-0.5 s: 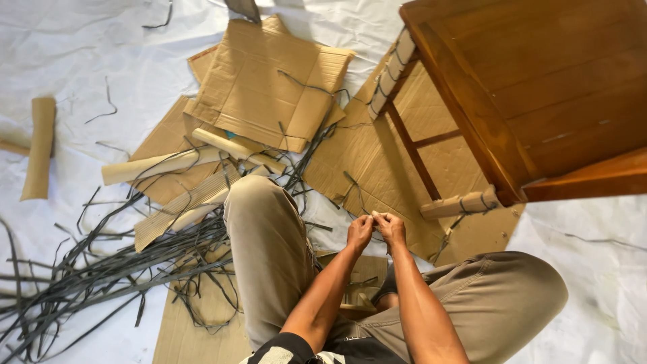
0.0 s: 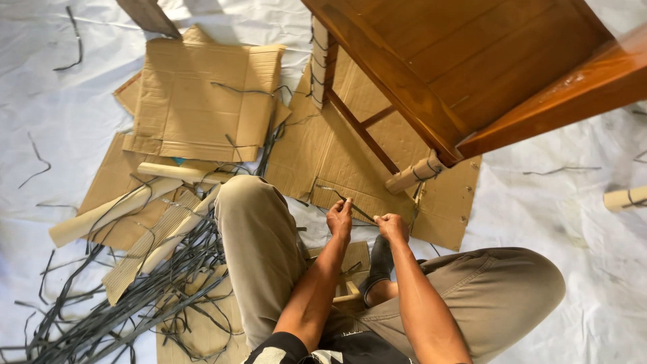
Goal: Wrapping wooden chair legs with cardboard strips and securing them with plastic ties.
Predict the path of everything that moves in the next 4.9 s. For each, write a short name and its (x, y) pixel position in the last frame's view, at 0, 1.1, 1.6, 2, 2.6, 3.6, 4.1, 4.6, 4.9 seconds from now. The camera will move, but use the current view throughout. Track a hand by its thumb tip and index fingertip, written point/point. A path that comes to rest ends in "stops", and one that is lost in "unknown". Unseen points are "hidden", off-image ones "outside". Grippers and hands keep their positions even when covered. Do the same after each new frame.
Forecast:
black plastic tie strip: (356, 208) (450, 172) (431, 172) (422, 179) (426, 180) (426, 184) (427, 185) (414, 193) (414, 193)
left hand: (350, 200)/(349, 202) (409, 166)/(418, 150) (412, 166)/(419, 161) (399, 180)/(400, 177) (406, 189)/(403, 190) (408, 199)/(407, 199) stops
right hand: (376, 220)/(378, 223) (453, 178)/(453, 179) (439, 175)/(442, 179) (442, 182)/(442, 186) (441, 196)/(440, 195) (439, 203)/(438, 201) (439, 198)/(435, 200) (420, 198)/(419, 200) (420, 204)/(421, 202)

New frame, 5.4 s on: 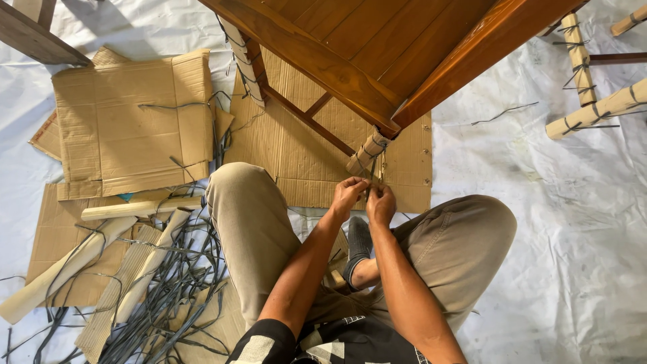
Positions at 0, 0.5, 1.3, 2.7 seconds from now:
right hand: (373, 185)/(373, 188) (373, 177)/(376, 177) (372, 174)/(370, 172) (370, 177)/(372, 172)

